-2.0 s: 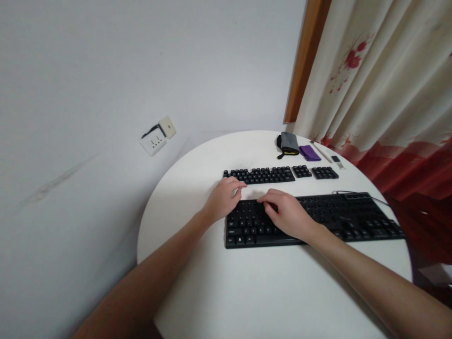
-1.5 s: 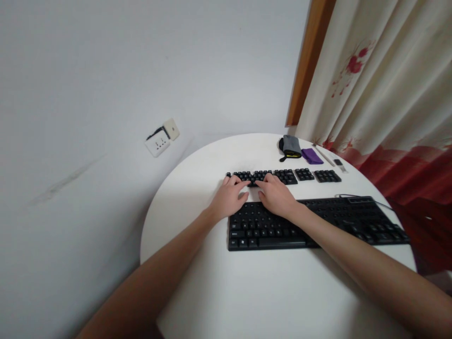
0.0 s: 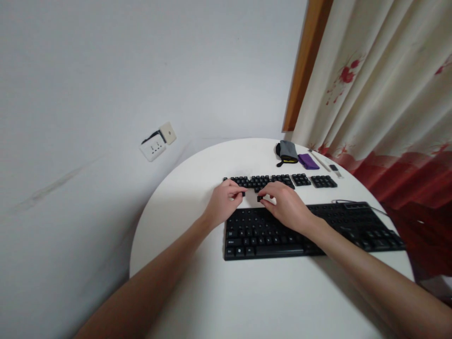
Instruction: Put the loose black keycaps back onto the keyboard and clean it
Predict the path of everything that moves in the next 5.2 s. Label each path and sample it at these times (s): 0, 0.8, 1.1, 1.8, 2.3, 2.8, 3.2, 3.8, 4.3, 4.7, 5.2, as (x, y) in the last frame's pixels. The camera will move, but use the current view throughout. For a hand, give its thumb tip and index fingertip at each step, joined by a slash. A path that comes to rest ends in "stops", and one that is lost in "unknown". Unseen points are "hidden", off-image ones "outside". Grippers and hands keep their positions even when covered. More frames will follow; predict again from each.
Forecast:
black keycap: (243, 194) (265, 229) (266, 231) stops
black keycap: (259, 198) (273, 203) (273, 204) (271, 206) (271, 206) (271, 207) (271, 207) (272, 209) (272, 221) (274, 230) (274, 231)
left hand: (241, 194)/(249, 191) (266, 232)/(269, 229) (267, 234)/(270, 233) (268, 235)/(270, 232) (267, 231)/(270, 231) (267, 228)/(268, 232) (266, 232)/(268, 233) (268, 231)/(269, 232) (267, 231)/(268, 234) (267, 230)/(267, 233) (269, 232)/(270, 236)
right hand: (263, 200)/(258, 199) (276, 206)/(272, 204) (275, 207)/(271, 205) (274, 208)/(270, 206) (273, 209)/(270, 207) (273, 209)/(270, 207) (274, 209)/(270, 208) (272, 212)/(271, 213) (274, 223)/(272, 225) (277, 232)/(273, 235) (280, 232)/(276, 239)

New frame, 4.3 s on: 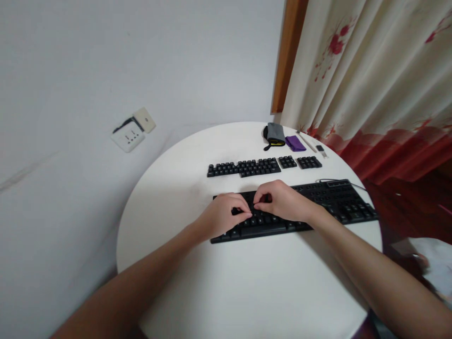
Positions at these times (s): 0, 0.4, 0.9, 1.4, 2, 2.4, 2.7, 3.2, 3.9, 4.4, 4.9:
black keycap: (254, 204) (256, 212) stops
right hand: (257, 206)/(255, 208) (260, 214)/(256, 217) (262, 214)/(259, 221) (261, 216)/(260, 223) (261, 217)/(261, 223) (261, 218)/(261, 223) (261, 218)/(261, 223) (258, 214)/(260, 220) (259, 214)/(255, 218) stops

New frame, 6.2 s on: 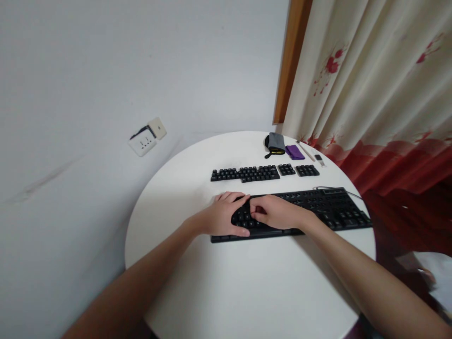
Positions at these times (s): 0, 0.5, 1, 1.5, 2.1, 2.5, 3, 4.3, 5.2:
black keyboard: (290, 214) (278, 214) (267, 218) stops
black keycap: (249, 181) (249, 181) (249, 181) (249, 181) (249, 181) (249, 181) (249, 181) (251, 186) (250, 198)
left hand: (248, 234)/(252, 197) (230, 242)/(236, 195) (222, 240)/(228, 197) (239, 190)/(243, 185) (240, 182)/(244, 179) (239, 183)/(243, 178) (243, 185)/(245, 182) (242, 187)/(244, 187) (242, 187)/(243, 186)
right hand: (255, 216)/(257, 218) (252, 197)/(252, 204) (252, 198)/(252, 205) (253, 198)/(253, 205) (255, 195)/(256, 204) (252, 198)/(253, 205) (251, 198)/(253, 206) (251, 188)/(249, 188) (251, 201)/(247, 197)

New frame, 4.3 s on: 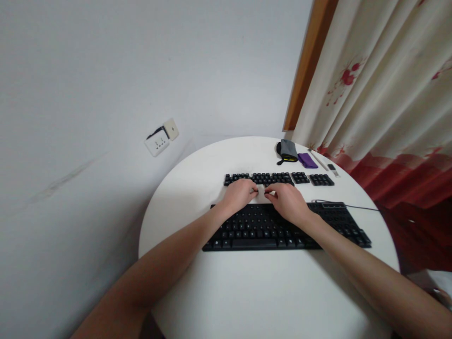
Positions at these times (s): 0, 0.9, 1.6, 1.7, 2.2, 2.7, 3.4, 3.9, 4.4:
black keycap: (256, 192) (257, 191) (256, 192) (256, 192) (256, 190) (257, 191) (258, 225) stops
black keycap: (267, 193) (267, 205) (267, 205) (267, 205) (266, 206) (267, 206) (272, 195) (269, 201) (262, 225)
left hand: (257, 193)/(258, 193) (256, 193)/(257, 192) (256, 193)/(257, 193) (256, 193)/(257, 193) (256, 193)/(259, 186) (257, 194)/(259, 190) (256, 231)/(260, 226) (256, 227)/(262, 229) (256, 227)/(254, 224)
right hand: (267, 195)/(265, 195) (268, 208)/(264, 204) (268, 208)/(264, 204) (268, 208)/(264, 204) (267, 210)/(263, 205) (268, 209)/(264, 206) (272, 198)/(270, 194) (270, 205)/(266, 201) (264, 228)/(262, 227)

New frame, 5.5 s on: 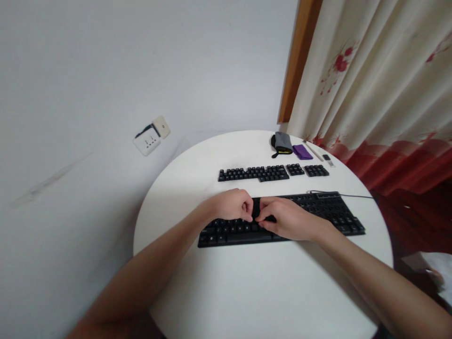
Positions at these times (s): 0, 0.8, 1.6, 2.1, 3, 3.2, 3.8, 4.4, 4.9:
black keycap: hidden hidden (262, 179) (262, 179) (262, 179) (262, 179) (262, 181) (257, 188) (257, 189)
black keycap: hidden hidden (267, 179) (267, 179) (267, 179) (267, 179) (267, 182) (273, 190) (273, 191)
left hand: (250, 221)/(249, 219) (250, 222)/(247, 218) (253, 220)/(247, 216) (253, 220)/(247, 215) (263, 194)/(265, 183) (265, 197)/(267, 185) (266, 197)/(267, 186) (257, 188)/(260, 191) (258, 191)/(259, 191)
right hand: (264, 224)/(260, 228) (265, 223)/(268, 233) (263, 206)/(260, 212) (262, 206)/(260, 212) (272, 187)/(266, 183) (268, 186)/(266, 184) (266, 190)/(265, 188) (274, 191)/(269, 192) (274, 192)/(270, 194)

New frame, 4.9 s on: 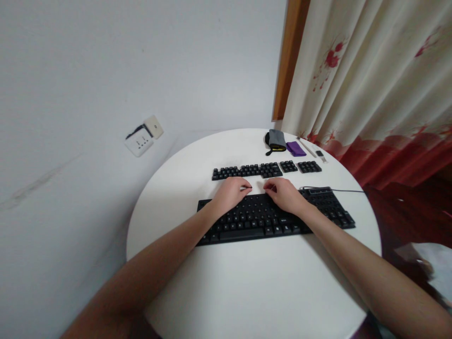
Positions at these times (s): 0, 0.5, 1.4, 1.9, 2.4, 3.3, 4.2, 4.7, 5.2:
black keycap: (250, 187) (251, 188) (253, 184) (260, 215) stops
black keycap: (266, 188) (265, 189) (265, 189) (265, 189) (266, 181) (262, 212) stops
left hand: (251, 189)/(253, 189) (250, 189)/(253, 188) (254, 187)/(257, 182) (258, 220)/(264, 217) (255, 219)/(263, 218) (255, 220)/(258, 216) (255, 220)/(259, 216) (256, 215)/(258, 217) (257, 214)/(256, 217)
right hand: (267, 190)/(264, 191) (267, 189)/(263, 190) (267, 189)/(263, 191) (267, 190)/(264, 191) (268, 183)/(263, 182) (266, 217)/(264, 212) (268, 217)/(263, 220) stops

